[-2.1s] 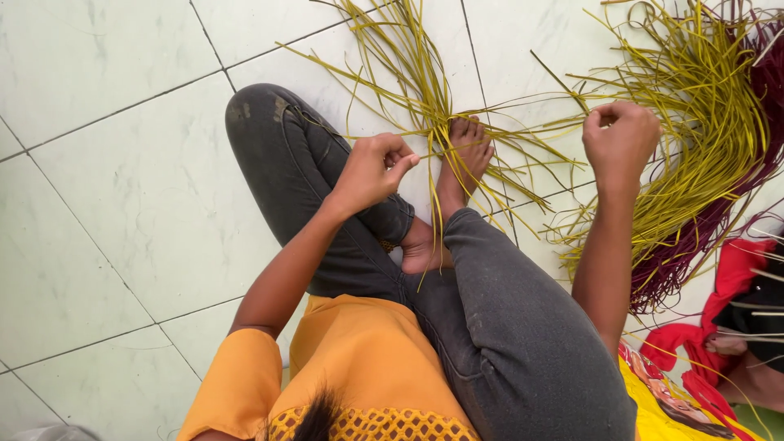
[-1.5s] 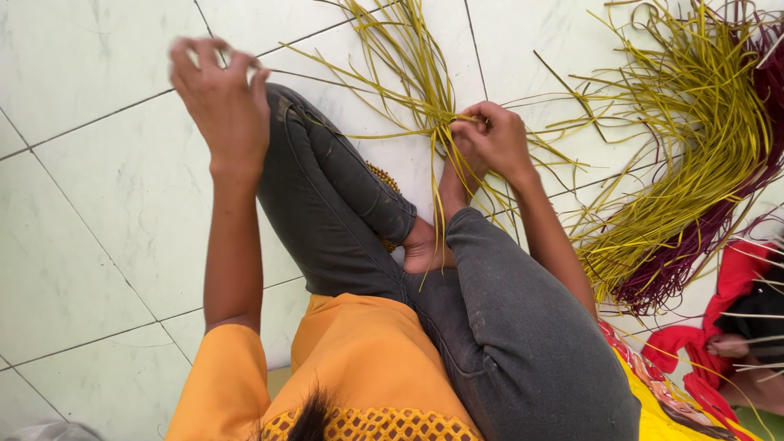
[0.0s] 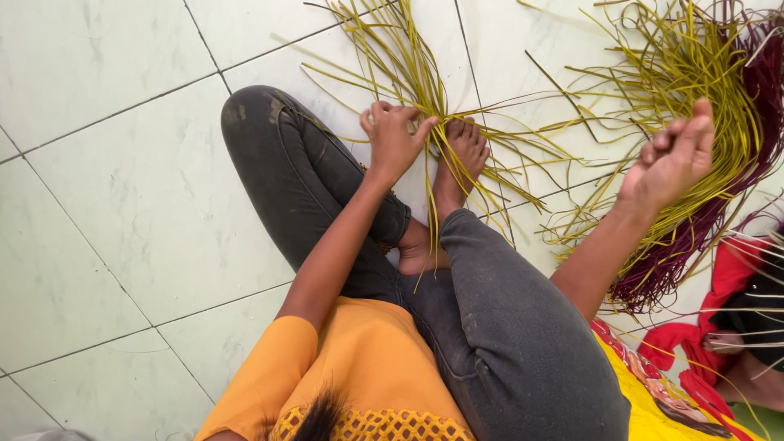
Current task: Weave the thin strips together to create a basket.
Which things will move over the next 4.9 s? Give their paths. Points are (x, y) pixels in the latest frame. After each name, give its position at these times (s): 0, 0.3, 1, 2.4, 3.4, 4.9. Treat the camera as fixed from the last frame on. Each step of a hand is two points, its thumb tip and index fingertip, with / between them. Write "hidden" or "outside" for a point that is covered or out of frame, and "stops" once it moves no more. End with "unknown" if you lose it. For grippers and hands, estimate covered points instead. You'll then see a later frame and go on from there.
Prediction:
single thin yellow-green strip: (551, 127) (428, 179) hidden hidden hidden hidden
left hand: (433, 120)/(423, 118) (433, 181)/(423, 175) (423, 132)/(419, 132) (432, 125)/(431, 128) (437, 126)/(430, 133) (439, 126)/(443, 126)
right hand: (455, 133)/(460, 126) (452, 168)/(443, 161) (444, 131)/(446, 128) (440, 132)/(439, 124) (439, 116)/(441, 118) (445, 131)/(446, 131)

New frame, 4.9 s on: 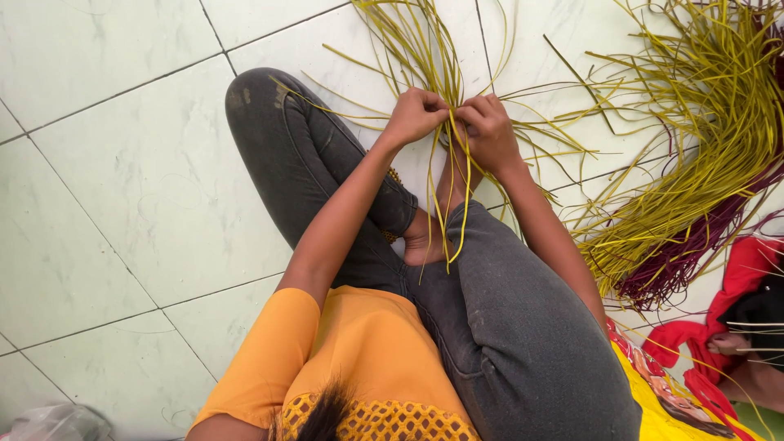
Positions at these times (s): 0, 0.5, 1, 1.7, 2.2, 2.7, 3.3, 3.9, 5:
left hand: (448, 112)/(452, 111) (452, 112)/(447, 111) (445, 111)/(444, 113) (449, 112)/(445, 111) (451, 93)/(438, 115) (441, 112)/(440, 113) (441, 111)/(439, 114) (439, 111)/(440, 112) (455, 109)/(445, 111)
right hand: (454, 117)/(456, 117) (459, 104)/(458, 103) (462, 107)/(467, 109) (477, 126)/(477, 120) (440, 143)/(437, 138) (443, 130)/(444, 128) (443, 131)/(446, 130) (445, 133)/(443, 127) (533, 216)/(528, 210)

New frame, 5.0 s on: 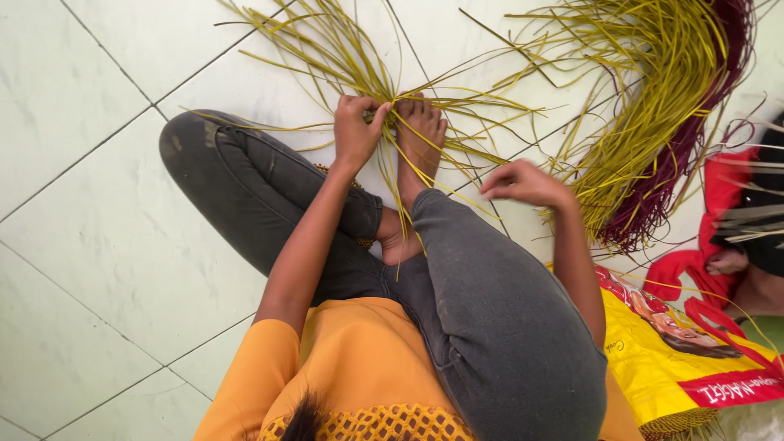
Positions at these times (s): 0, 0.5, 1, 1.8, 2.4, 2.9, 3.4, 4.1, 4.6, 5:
single thin yellow-green strip: hidden hidden (611, 70) (461, 119) (476, 97) (402, 116) (378, 104) hidden hidden hidden
left hand: (389, 106)/(382, 110) (363, 112)/(359, 113) (354, 111)/(351, 109) (462, 121)/(451, 116) (404, 140)/(396, 154) (363, 121)/(361, 125) (351, 107)/(346, 101) (379, 105)/(378, 108) (379, 105)/(383, 102) (377, 102)/(383, 109)
right hand: (490, 193)/(485, 188) (661, 88)/(664, 79) (612, 61)/(617, 54) (470, 121)/(462, 118) (566, 55)/(553, 48) (482, 72)/(476, 51) (400, 100)/(403, 104) (388, 117)/(384, 105) (379, 98)/(382, 98) (388, 110)/(382, 107)

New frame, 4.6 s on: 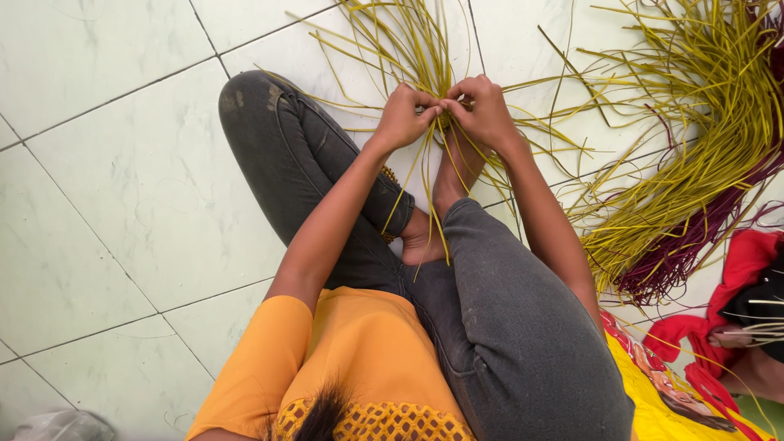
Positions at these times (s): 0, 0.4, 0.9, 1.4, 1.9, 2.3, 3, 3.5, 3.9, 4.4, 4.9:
single thin yellow-green strip: hidden hidden hidden hidden hidden hidden hidden (727, 178) (744, 191) (706, 203) (626, 171)
left hand: (442, 108)/(446, 107) (441, 106)/(444, 113) (443, 102)/(427, 118) (439, 107)/(437, 117) (438, 111)/(435, 116) (450, 107)/(440, 114) (456, 110)/(439, 123) (432, 107)/(429, 109) (395, 98)/(395, 97) (394, 106)/(394, 104) (515, 158)/(527, 157)
right hand: (445, 102)/(447, 103) (452, 116)/(447, 112) (455, 112)/(450, 109) (441, 123)/(446, 133) (452, 100)/(448, 107) (439, 144)/(441, 136) (722, 173)/(721, 168) (720, 153)/(731, 150) (774, 167)/(776, 159) (731, 182)/(728, 182) (733, 153)/(719, 155)

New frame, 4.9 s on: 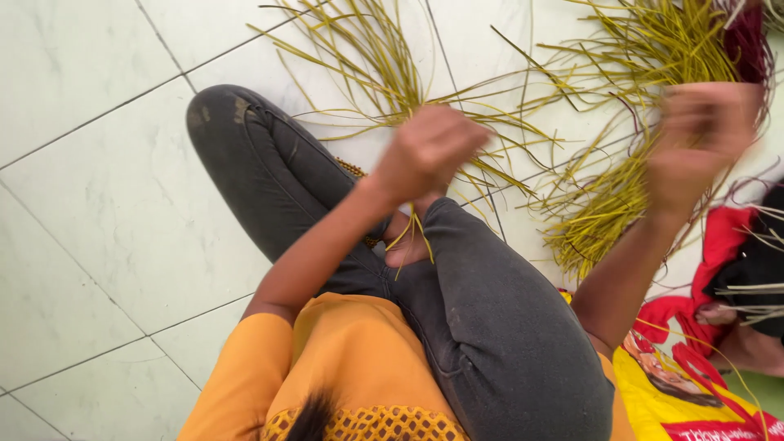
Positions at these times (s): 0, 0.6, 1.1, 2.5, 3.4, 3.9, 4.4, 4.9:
single thin yellow-green strip: (588, 147) (428, 127) (428, 123) (392, 111) hidden hidden hidden hidden
left hand: (473, 140)/(484, 137) (425, 131)/(427, 131) (423, 129)/(424, 136) (348, 90)/(353, 82) (413, 107)/(415, 105) (411, 106)/(414, 113) (425, 100)/(404, 117) (421, 97)/(407, 110)
right hand: (686, 120)/(672, 123) (441, 127)/(433, 110) (436, 113)/(432, 114) (433, 104)/(439, 109) (413, 99)/(415, 104) (417, 112)/(417, 112) (431, 100)/(435, 100) (417, 120)/(423, 121)

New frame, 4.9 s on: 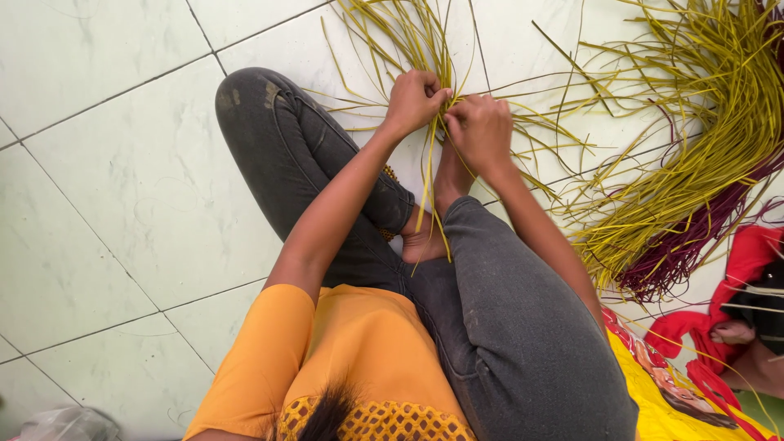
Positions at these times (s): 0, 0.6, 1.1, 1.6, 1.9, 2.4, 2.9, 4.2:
yellow-green woven basket start with radiating strips: (446, 103) (449, 106) (445, 100) (432, 60) (436, 88) (435, 83) (435, 91) (431, 106)
left hand: (450, 92)/(434, 104) (459, 101)/(425, 109) (453, 90)/(425, 103) (428, 47)/(417, 87) (435, 78)/(411, 111) (434, 74)/(414, 109) (428, 90)/(409, 112) (426, 115)/(419, 114)
right hand: (444, 115)/(450, 116) (457, 119)/(452, 118) (423, 136)/(448, 135) (509, 78)/(525, 88) (524, 152)/(541, 128) (597, 100)/(632, 77) (577, 119)/(587, 118) (433, 124)/(436, 120)

